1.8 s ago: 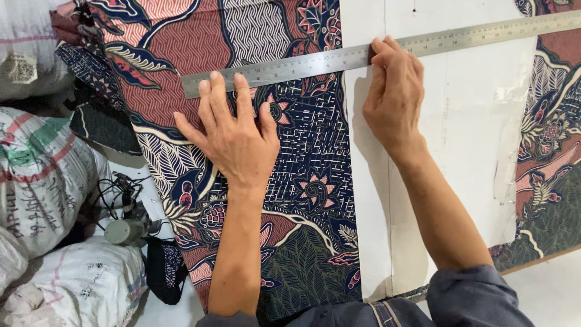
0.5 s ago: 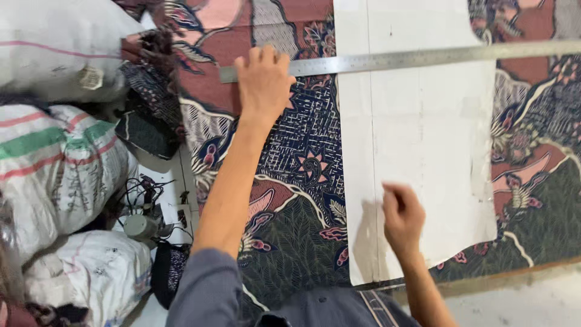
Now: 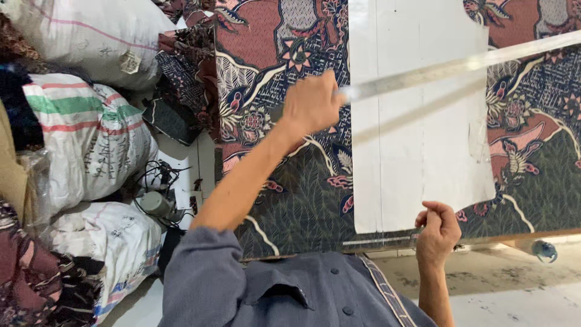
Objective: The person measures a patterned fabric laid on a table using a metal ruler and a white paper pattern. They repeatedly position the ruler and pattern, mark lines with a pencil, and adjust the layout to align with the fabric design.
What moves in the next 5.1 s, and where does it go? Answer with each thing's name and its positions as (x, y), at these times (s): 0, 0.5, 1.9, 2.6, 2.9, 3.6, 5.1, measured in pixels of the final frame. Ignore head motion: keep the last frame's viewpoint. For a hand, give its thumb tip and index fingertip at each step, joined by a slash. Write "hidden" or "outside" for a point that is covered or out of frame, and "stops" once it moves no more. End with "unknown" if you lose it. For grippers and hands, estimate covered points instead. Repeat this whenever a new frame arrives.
long steel ruler: (454, 67) (375, 94) (312, 101) (272, 122) (244, 142) (248, 203) (372, 48)
left hand: (338, 98)/(327, 90) (294, 191)/(285, 191) (310, 189)/(293, 187) (284, 184)/(271, 185) (255, 194)/(244, 191) (256, 209)/(240, 191) (226, 49)/(217, 49)
right hand: (431, 211)/(424, 206) (404, 222)/(397, 216) (516, 249)/(513, 244) (437, 253)/(432, 247) (305, 261)/(299, 254) (288, 260)/(286, 247) (379, 48)/(393, 54)

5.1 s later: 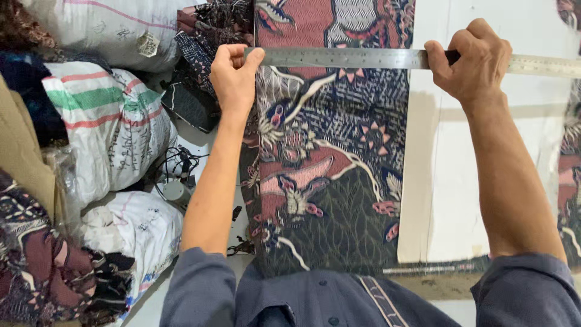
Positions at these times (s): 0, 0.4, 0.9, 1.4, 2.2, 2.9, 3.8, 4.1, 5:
long steel ruler: (436, 60) (409, 41) (398, 37) (425, 39) (461, 44) (497, 192) (517, 192) (477, 93) (441, 51)
left hand: (258, 51)/(246, 49) (258, 41)/(249, 41) (257, 39)/(251, 43) (256, 43)/(249, 45) (256, 57)/(252, 56) (285, 214)/(292, 210) (303, 190)/(303, 186) (265, 86)/(265, 89) (265, 54)/(257, 57)
right hand: (440, 54)/(456, 63) (425, 41)/(439, 46) (428, 56)/(440, 43) (426, 56)/(444, 42) (433, 67)/(461, 42) (500, 189)/(535, 165) (501, 192)/(532, 179) (454, 102)/(484, 89) (437, 67)/(453, 52)

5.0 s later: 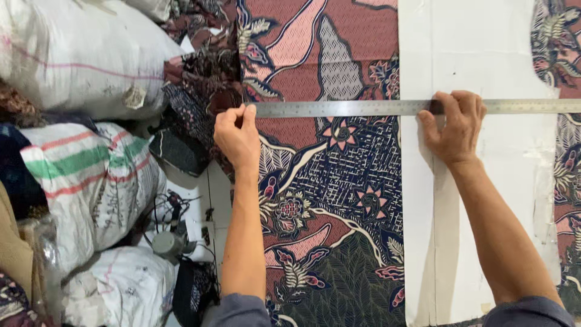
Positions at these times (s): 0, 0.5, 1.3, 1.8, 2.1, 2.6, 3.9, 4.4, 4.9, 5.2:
long steel ruler: (427, 107) (470, 104) (492, 107) (490, 106) (452, 106) (390, 104) (343, 93) (373, 121) (389, 241) (393, 303)
left hand: (251, 106)/(243, 108) (252, 107)/(243, 108) (249, 107)/(238, 107) (252, 108)/(241, 107) (255, 111)/(246, 111) (252, 105)/(243, 108) (251, 97)/(241, 104) (250, 115)/(241, 119) (236, 274)/(228, 273) (252, 304)/(246, 301)
right hand: (423, 115)/(438, 102) (421, 113)/(439, 97) (419, 115)/(438, 98) (419, 116)/(437, 100) (420, 116)/(432, 108) (432, 116)/(433, 106) (366, 85)/(356, 80) (404, 166)/(396, 161) (524, 198)/(514, 205) (494, 284)/(481, 275)

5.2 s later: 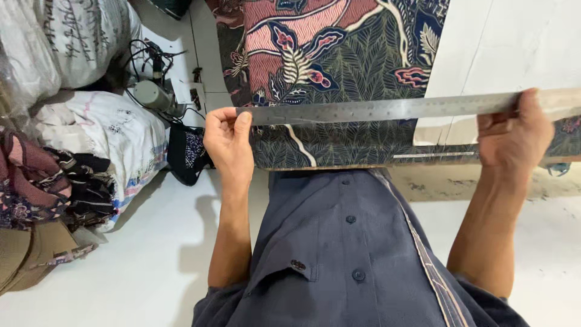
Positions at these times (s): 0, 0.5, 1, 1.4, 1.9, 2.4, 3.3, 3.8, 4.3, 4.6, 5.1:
long steel ruler: (418, 108) (411, 131) (401, 126) (391, 119) (388, 117) (384, 118) (377, 118) (373, 118) stops
small white tailor's chalk: hidden hidden hidden hidden hidden hidden (304, 110) (297, 106) (322, 138) (323, 117) (296, 106)
left hand: (245, 112)/(238, 112) (244, 126)/(238, 126) (249, 124)/(241, 123) (250, 124)/(241, 126) (251, 122)/(242, 119) (253, 120)/(246, 120) stops
right hand: (538, 93)/(522, 88) (494, 119)/(482, 134) (470, 134)/(497, 119) (467, 130)/(496, 110) (469, 129)/(497, 110) (469, 128)/(494, 111) (309, 108)/(310, 102) (304, 103)/(306, 99) (324, 136)/(326, 132) (328, 120)/(329, 117) (301, 106)/(303, 104)

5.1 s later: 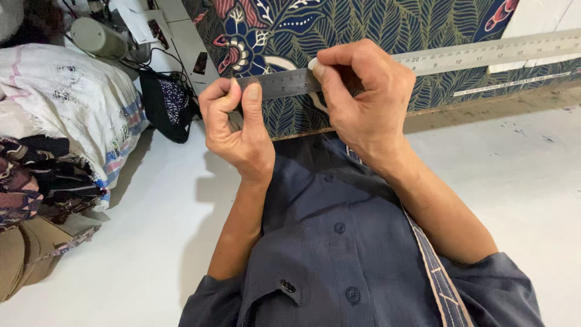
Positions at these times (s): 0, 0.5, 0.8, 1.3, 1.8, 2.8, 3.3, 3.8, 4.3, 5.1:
long steel ruler: (422, 62) (421, 63) (429, 70) (434, 80) (441, 101) (441, 12) hidden hidden hidden hidden
small white tailor's chalk: (312, 64) (310, 65) (353, 14) hidden hidden hidden hidden hidden hidden hidden
left hand: (255, 89)/(248, 90) (257, 88)/(248, 91) (261, 92)/(250, 94) (262, 99)/(251, 104) (255, 138)/(245, 136) (153, 87)/(145, 50) outside unknown
right hand: (319, 62)/(323, 59) (316, 62)/(320, 60) (369, 12)/(370, 17) (454, 77)/(451, 63) (436, 105)/(445, 86) outside unknown

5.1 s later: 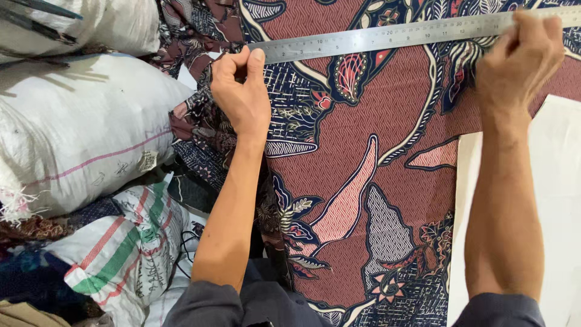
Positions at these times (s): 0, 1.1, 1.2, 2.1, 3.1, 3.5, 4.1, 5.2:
long steel ruler: (418, 34) (433, 21) (444, 21) outside outside outside outside outside
left hand: (259, 52)/(251, 56) (259, 43)/(254, 47) (259, 48)/(252, 53) outside outside outside outside outside
right hand: (510, 37)/(505, 25) (316, 4)/(313, 3) unknown

